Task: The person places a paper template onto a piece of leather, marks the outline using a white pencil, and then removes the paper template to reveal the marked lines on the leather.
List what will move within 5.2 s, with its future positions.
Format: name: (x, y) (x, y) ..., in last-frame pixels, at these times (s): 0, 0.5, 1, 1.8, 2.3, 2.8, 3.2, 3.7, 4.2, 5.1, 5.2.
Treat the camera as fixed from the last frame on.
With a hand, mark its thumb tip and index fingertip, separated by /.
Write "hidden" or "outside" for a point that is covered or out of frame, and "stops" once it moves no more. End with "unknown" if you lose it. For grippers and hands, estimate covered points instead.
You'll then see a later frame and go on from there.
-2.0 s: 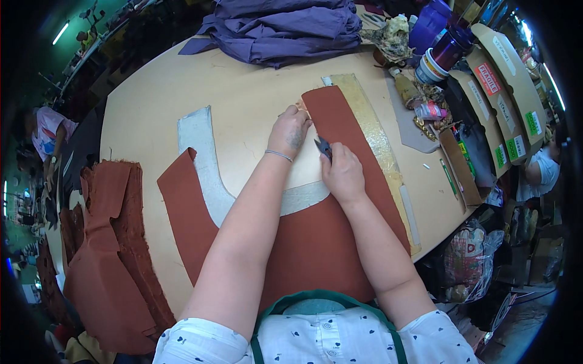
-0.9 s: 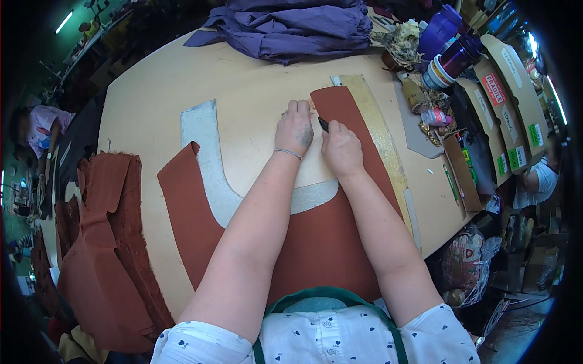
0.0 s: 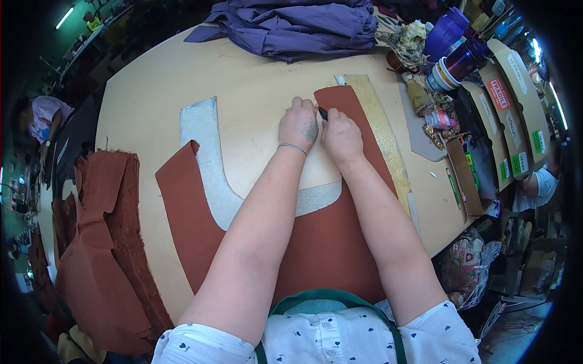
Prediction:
black thread snips: (323, 113) (350, 111) (333, 120) (321, 111) (318, 106) (318, 104) (363, 128) (386, 131) (443, 192) (446, 210) (446, 210)
rust-brown U-cut leather panel: (319, 248) (316, 247) (316, 247) (313, 248) (315, 247) (317, 247) (298, 256) stops
left hand: (315, 107)/(309, 107) (303, 101)/(299, 102) (309, 108)/(307, 104) (307, 97)/(305, 95) (308, 96)/(306, 97) (309, 95)/(305, 96) (279, 83)/(276, 82) (146, 231)/(141, 227) (222, 340)/(223, 343) (218, 318)/(228, 320) (220, 320)/(231, 321)
right hand: (327, 119)/(332, 117) (344, 117)/(354, 113) (332, 126)/(341, 121) (322, 118)/(330, 115) (320, 115)/(327, 111) (320, 111)/(326, 109) (361, 131)/(367, 129) (383, 133)/(383, 132) (442, 195)/(449, 189) (408, 251)/(419, 251) (405, 251)/(418, 251)

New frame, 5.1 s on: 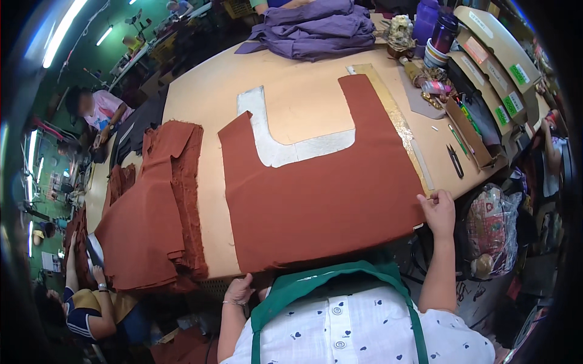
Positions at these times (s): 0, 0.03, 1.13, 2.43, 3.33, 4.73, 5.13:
rust-brown U-cut leather panel: (323, 202) (323, 201) (320, 202) (304, 143) (304, 173) hidden hidden
grey paper template with yellow taped edge: (310, 149) (310, 149) (310, 149) (310, 149) (310, 149) (310, 149) (347, 238)
left hand: (247, 270)/(256, 277) (248, 270)/(259, 275) (247, 257)/(255, 258) (230, 172)/(242, 172) (210, 138)/(206, 145) unknown
right hand: (422, 195)/(434, 197) (420, 195)/(433, 197) (413, 194)/(414, 192) (387, 126)/(385, 116) (318, 190)/(327, 161) (363, 165)/(366, 158) (411, 144)/(420, 142)

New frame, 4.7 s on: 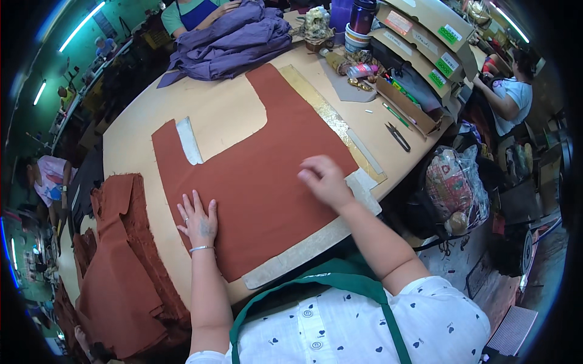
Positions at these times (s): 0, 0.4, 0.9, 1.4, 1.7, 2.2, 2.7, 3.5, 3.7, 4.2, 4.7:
rust-brown U-cut leather panel: hidden hidden (268, 197) (262, 192) (254, 197) hidden hidden (250, 215) (252, 213) (258, 209) (253, 207)
grey paper template with yellow taped edge: (301, 252) (314, 244) (319, 260) (346, 105) (335, 70) (369, 73) (368, 84) (378, 80) (385, 84) (401, 106) (395, 101)
right hand: (306, 171)/(308, 164) (350, 135)/(360, 130) (364, 138)/(358, 123) (415, 76)/(412, 62) (414, 65)/(420, 50) (457, 92)/(462, 80) (460, 104)/(465, 92) (477, 128)/(485, 116) (485, 134)/(494, 123) (489, 166)/(496, 154) (488, 159)/(494, 146)

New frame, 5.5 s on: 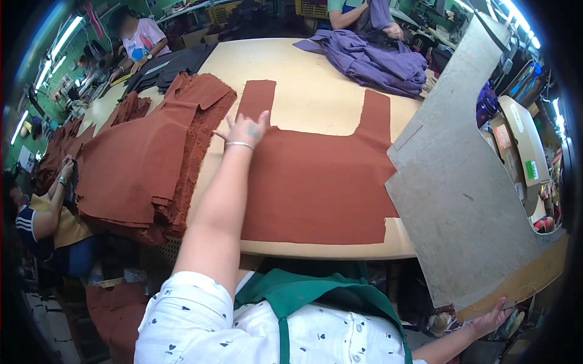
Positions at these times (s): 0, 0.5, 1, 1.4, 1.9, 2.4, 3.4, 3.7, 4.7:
rust-brown U-cut leather panel: (308, 184) (311, 189) (307, 181) (302, 190) (307, 181) (309, 167) (313, 134) stops
grey paper template with yellow taped edge: (460, 205) (460, 207) (472, 230) (476, 236) (464, 241) (470, 253) (303, 194) (304, 183) (307, 182)
left hand: (273, 115)/(251, 114) (264, 123)/(247, 111) (387, 146)/(384, 130) (383, 135)/(373, 118) (382, 183)/(379, 152) unknown
right hand: (506, 298)/(515, 290) (503, 302)/(512, 294) (516, 320)/(526, 311) (509, 335)/(519, 326) (506, 336)/(516, 327) (504, 347)/(516, 338) (395, 185)/(403, 174) (389, 172)/(398, 167) (385, 178)/(396, 165)

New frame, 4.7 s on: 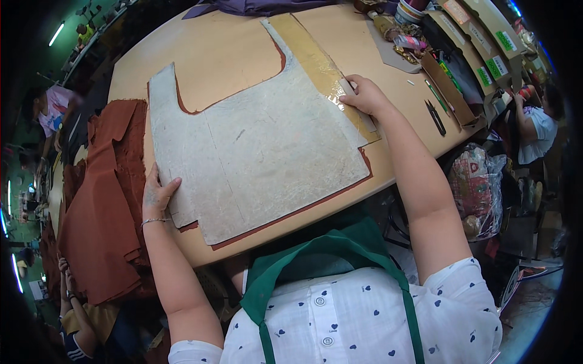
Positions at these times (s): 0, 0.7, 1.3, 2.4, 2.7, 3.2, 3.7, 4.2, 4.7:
left hand: (177, 177)/(157, 158) (178, 181)/(161, 160) (188, 179)/(160, 159) (189, 179)/(162, 160) (189, 178)/(163, 158) (188, 179)/(164, 158) (186, 183)/(160, 162) (184, 183)/(158, 163) (180, 183)/(157, 161)
right hand: (341, 98)/(347, 78) (348, 99)/(348, 86) (359, 92)/(356, 79) (358, 92)/(354, 77) (358, 92)/(356, 77) (356, 94)/(355, 80) (349, 100)/(351, 85) stops

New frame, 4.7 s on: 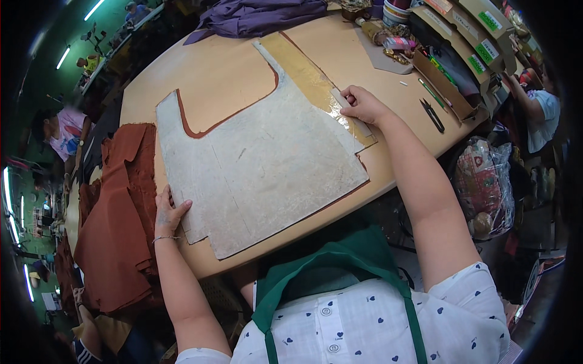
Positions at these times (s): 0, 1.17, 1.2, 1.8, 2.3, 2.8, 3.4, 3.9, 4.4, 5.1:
small white chalk pencil: (404, 84) (404, 84) (404, 84) (379, 138) (356, 156) (377, 181) (336, 206) (298, 223) (389, 166) (375, 171)
left hand: (190, 200)/(168, 181) (190, 193)/(166, 177) (193, 191)/(171, 175) (344, 177)/(346, 162) (346, 179)/(349, 162) (346, 178)/(348, 161) (264, 195)/(253, 168) (299, 200)/(286, 168) (301, 201)/(285, 167) (250, 177)/(246, 165)
right hand: (341, 110)/(342, 94) (410, 89)/(412, 83) (407, 88)/(410, 83) (379, 134)/(378, 133) (361, 154)/(363, 151) (383, 178)/(381, 176) (343, 202)/(343, 199) (310, 217)/(310, 214) (393, 165)/(393, 161) (382, 165)/(382, 163)

